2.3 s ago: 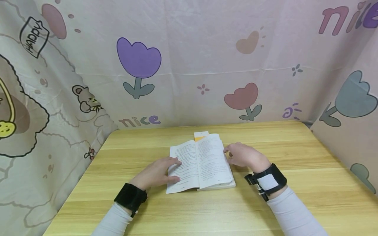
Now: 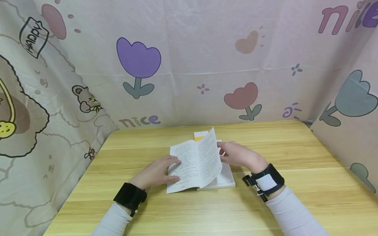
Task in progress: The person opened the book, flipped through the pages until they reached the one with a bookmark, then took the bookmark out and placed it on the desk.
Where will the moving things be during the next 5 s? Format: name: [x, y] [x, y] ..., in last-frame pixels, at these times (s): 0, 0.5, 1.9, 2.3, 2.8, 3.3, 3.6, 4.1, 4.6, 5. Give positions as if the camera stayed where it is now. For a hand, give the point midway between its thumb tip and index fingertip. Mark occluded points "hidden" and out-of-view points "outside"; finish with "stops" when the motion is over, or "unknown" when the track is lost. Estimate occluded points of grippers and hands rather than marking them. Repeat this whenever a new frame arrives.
open white paperback book: [199, 165] [199, 165] [198, 165] [197, 165] [197, 165] [196, 165] [196, 167] [195, 169] [193, 170] [192, 163]
left hand: [176, 173] [176, 172] [176, 167] [177, 158] [178, 153] [180, 156] [179, 158] [178, 160] [177, 166] [178, 168]
right hand: [213, 156] [208, 157] [199, 162] [197, 163] [194, 166] [191, 168] [190, 170] [189, 173] [188, 175] [188, 176]

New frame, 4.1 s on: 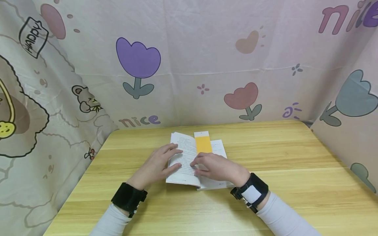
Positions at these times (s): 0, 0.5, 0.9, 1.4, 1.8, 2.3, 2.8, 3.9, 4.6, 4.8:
open white paperback book: [194, 169] [193, 170] [192, 164] [191, 160] [199, 167] [199, 166] [198, 167] hidden [197, 167] [197, 167]
left hand: [177, 160] [177, 166] [178, 168] [180, 170] stops
right hand: [189, 173] [188, 175] [187, 176] [187, 177] [197, 159] [209, 142] [206, 142] [201, 138] [204, 135] [207, 133]

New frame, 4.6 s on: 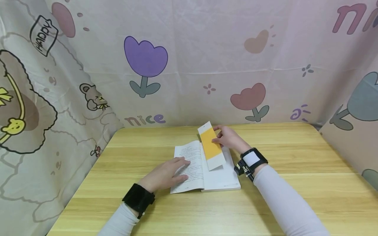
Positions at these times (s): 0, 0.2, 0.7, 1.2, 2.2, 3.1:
yellow and white bookmark: [211, 146] [215, 144] [228, 141] [240, 144] [255, 155] [254, 156]
right hand: [209, 136] [213, 134] [226, 131] [241, 135] [256, 146] unknown

